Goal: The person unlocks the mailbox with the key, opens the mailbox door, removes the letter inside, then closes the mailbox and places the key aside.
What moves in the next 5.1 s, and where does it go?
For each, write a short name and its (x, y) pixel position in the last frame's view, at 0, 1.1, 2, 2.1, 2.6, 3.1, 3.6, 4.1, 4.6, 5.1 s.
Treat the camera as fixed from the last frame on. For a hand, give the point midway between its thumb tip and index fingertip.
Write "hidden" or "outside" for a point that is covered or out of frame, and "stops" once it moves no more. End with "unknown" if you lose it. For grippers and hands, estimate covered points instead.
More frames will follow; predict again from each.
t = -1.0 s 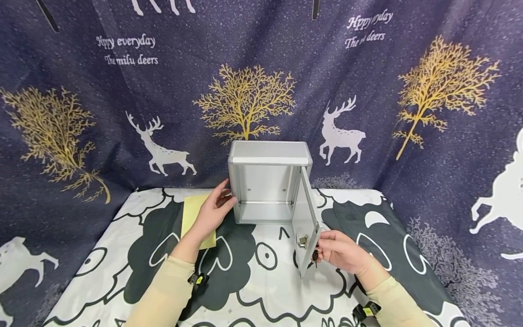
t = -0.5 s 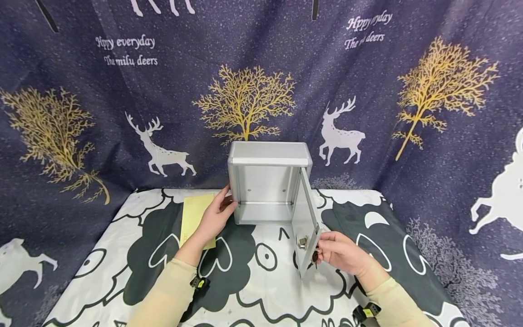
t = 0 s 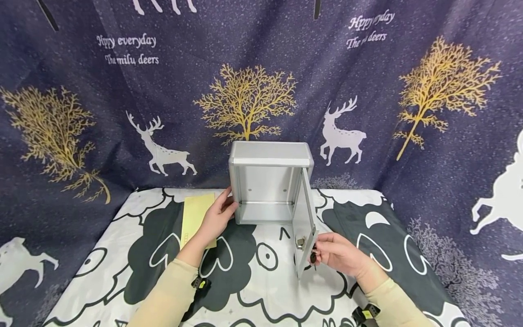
gray mailbox door with red characters: (303, 223) (286, 218) (277, 209) (276, 209) (272, 204) (269, 200) (268, 198) stops
bunch of black-headed keys: (314, 255) (285, 252) (264, 241) (263, 240) (257, 232) (252, 226) (250, 223) (249, 219) (248, 216) (248, 214)
right hand: (312, 249) (285, 248) (264, 237) (262, 236) (256, 229) (250, 223) (248, 218) (248, 215) (246, 212) (246, 209)

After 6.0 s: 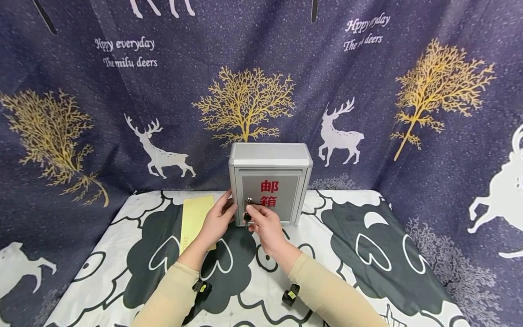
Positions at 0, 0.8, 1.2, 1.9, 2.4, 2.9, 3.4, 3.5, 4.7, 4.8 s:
right hand: (245, 208) (245, 208) (245, 207) (245, 207) (247, 209) (247, 209) (247, 210) (247, 210) (250, 228) (251, 230)

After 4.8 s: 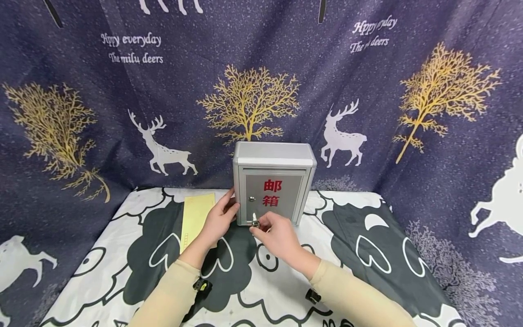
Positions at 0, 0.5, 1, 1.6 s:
bunch of black-headed keys: (255, 222) (262, 228) (266, 234) (266, 243)
right hand: (253, 229) (260, 235) stops

